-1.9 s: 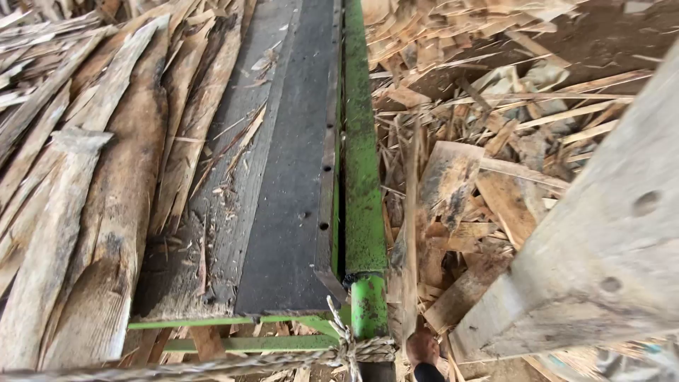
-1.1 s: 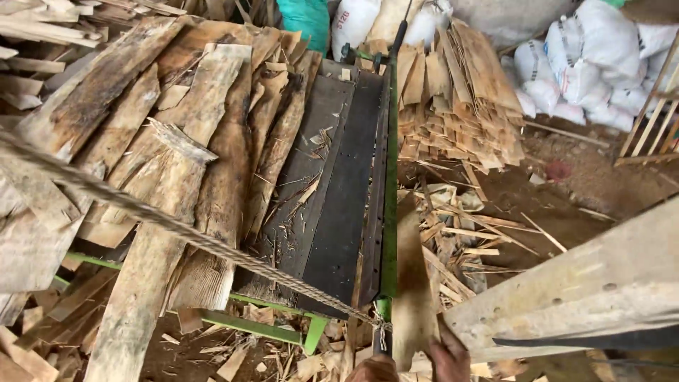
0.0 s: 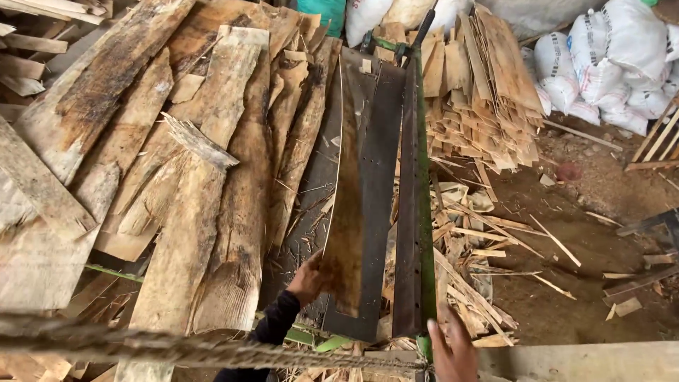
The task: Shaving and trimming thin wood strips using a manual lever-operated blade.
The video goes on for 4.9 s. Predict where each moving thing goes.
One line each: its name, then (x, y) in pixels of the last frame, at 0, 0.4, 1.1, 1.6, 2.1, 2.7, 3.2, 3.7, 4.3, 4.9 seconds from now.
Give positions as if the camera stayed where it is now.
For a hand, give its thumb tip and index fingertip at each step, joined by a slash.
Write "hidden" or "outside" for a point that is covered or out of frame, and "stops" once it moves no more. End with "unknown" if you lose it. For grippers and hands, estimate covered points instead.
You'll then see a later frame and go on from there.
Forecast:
green lever blade with black handle: (414, 212) (414, 209) (406, 203) (406, 202) (402, 208) (401, 213) (400, 215) (407, 210) (410, 218) (414, 226)
long brown mottled wood strip: (345, 202) (376, 216) (376, 208) (377, 198) (378, 202) (377, 202) (380, 197) (370, 201) (326, 241) (311, 257)
left hand: (332, 274)/(337, 252) (350, 314)/(347, 285) (355, 297)/(352, 280) (357, 298)/(353, 279) (363, 298)/(359, 283) (365, 299)/(359, 273) (360, 300)/(361, 271) (350, 297)/(350, 292) (310, 294)/(289, 274) (301, 238)/(311, 240)
right hand: (429, 321)/(441, 306) outside/(428, 372) outside/(419, 357) (402, 378)/(420, 354) outside/(409, 366) (396, 381)/(417, 361) (382, 378)/(395, 370) outside/(416, 373) outside/(421, 375) outside/(425, 376)

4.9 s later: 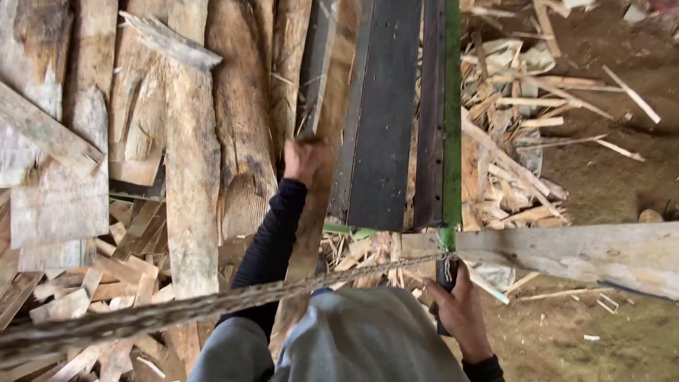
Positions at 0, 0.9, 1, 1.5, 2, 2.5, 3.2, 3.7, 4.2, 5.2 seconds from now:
green lever blade with black handle: (440, 111) (433, 124) (435, 126) (430, 124) (439, 104) (432, 108) (434, 94) (428, 101) (440, 73) (440, 73)
long brown mottled wood strip: (324, 159) (211, 152) (212, 145) (220, 150) (207, 91) (250, 169) (256, 166) (176, 176) (135, 203) hidden
left hand: (310, 140)/(322, 141) (265, 160)/(249, 155) (267, 157)/(251, 152) (273, 158)/(259, 154) (228, 161)/(223, 144) (271, 194)/(285, 194) (269, 148)/(277, 142) (189, 179)/(179, 176) (128, 212)/(124, 202) (200, 208)/(171, 204)
right hand: (426, 282)/(447, 268) (426, 282)/(443, 270) (429, 285)/(448, 267) (412, 277)/(428, 271) (425, 280)/(440, 278) (421, 280)/(437, 279) (423, 272)/(438, 274) (421, 277)/(437, 279) (459, 251)/(449, 245) (323, 245)/(327, 229)

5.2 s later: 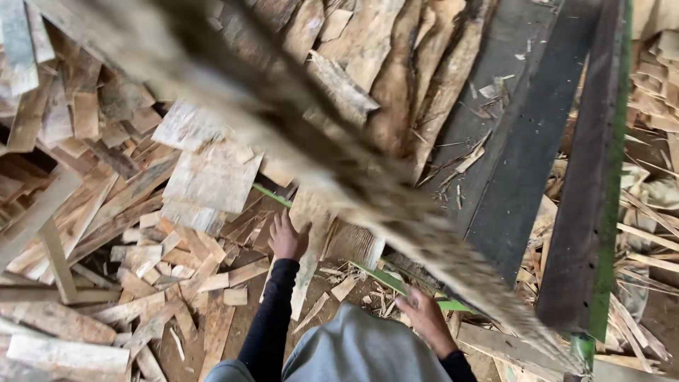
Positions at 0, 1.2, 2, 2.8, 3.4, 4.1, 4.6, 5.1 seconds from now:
green lever blade with black handle: (594, 180) (594, 180) (594, 180) (580, 180) (568, 178) (554, 185) (555, 178) (574, 181)
long pale wood strip: (345, 117) (431, 135) (504, 217) (502, 203) (500, 206) (503, 205) (503, 191) (520, 181)
left hand: (303, 219)/(279, 206) (401, 237)/(405, 222) (414, 320)/(419, 301) (410, 299)/(426, 300) (433, 315)/(434, 296) (438, 318)/(432, 292) (435, 308)/(436, 283) (469, 264)/(466, 240)
right hand: (396, 299)/(401, 285) (370, 323)/(382, 298) (444, 347)/(461, 347) (528, 381)/(545, 363) (523, 379)/(543, 355) (497, 361)/(515, 347) (495, 359)/(508, 350) (507, 366)/(521, 362)

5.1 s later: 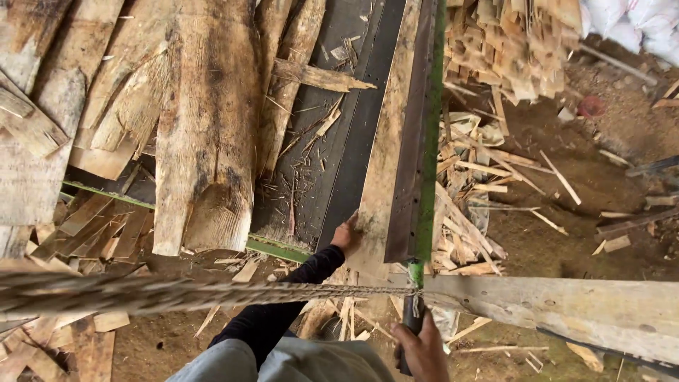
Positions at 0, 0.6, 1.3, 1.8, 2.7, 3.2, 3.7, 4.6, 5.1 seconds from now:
green lever blade with black handle: (420, 138) (412, 148) (413, 157) (407, 159) (417, 136) (431, 126) (445, 116) (438, 190) (446, 190)
long pale wood strip: (386, 143) (382, 148) (385, 143) (384, 142) (379, 127) (193, 102) outside hidden hidden
left hand: (364, 229)/(358, 206) (360, 228)/(354, 197) (361, 210)/(363, 184) (364, 211)/(362, 183) (346, 239)/(346, 228) (238, 247)/(255, 240) (193, 153)/(155, 133) (318, 262)/(316, 255) (320, 267)/(320, 266)
right hand: (394, 320)/(406, 310) (386, 314)/(397, 308) (390, 316)/(403, 307) (376, 310)/(390, 303) (401, 321)/(412, 312) unknown

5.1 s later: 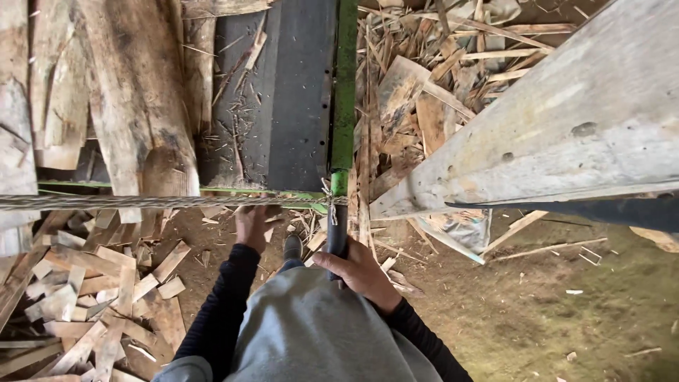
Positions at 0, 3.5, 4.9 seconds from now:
green lever blade with black handle: (339, 74) (346, 18) (350, 42)
narrow rough-edged wood strip: hidden (416, 53) (241, 137)
left hand: (258, 198)/(265, 199) (251, 209)/(250, 194) (177, 237)/(190, 220)
right hand: (315, 258)/(323, 266) (430, 182)/(433, 170) (340, 231)/(368, 200)

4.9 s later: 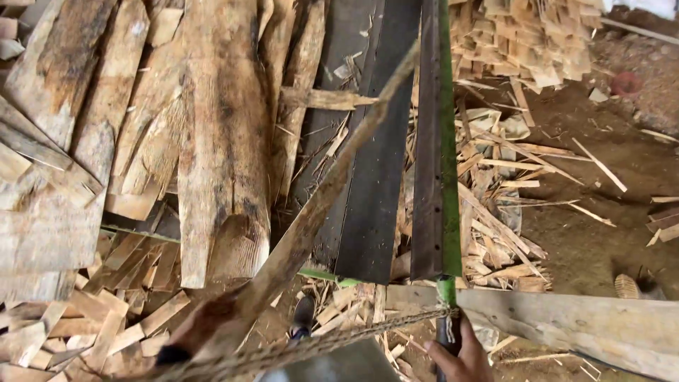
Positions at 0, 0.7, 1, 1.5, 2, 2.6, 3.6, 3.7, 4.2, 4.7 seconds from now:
green lever blade with black handle: (436, 154) (440, 182) (466, 194) (447, 176) (436, 173) (435, 172) (436, 184) (435, 187) (413, 181) (423, 154)
narrow rough-edged wood strip: (313, 212) (355, 230) (356, 222) (312, 222) (373, 231) (400, 193) (399, 183) (398, 182) (373, 185) (274, 167)
left hand: (234, 311)/(246, 290) (298, 208)/(311, 206) (288, 203)/(301, 198) (301, 228)/(307, 220) (361, 312)/(361, 303) (382, 258)/(377, 226) (385, 250)/(382, 220) (389, 249)/(383, 219) (359, 257)/(350, 226) (309, 284)/(311, 280)
right hand: (429, 339)/(449, 307) (442, 351)/(468, 305) (458, 355)/(477, 330) (440, 355)/(455, 344) (425, 340)/(440, 327) (419, 346)/(425, 327) (429, 338)/(453, 314) (428, 338)/(448, 314) (403, 337)/(417, 326) (408, 334)/(423, 324)

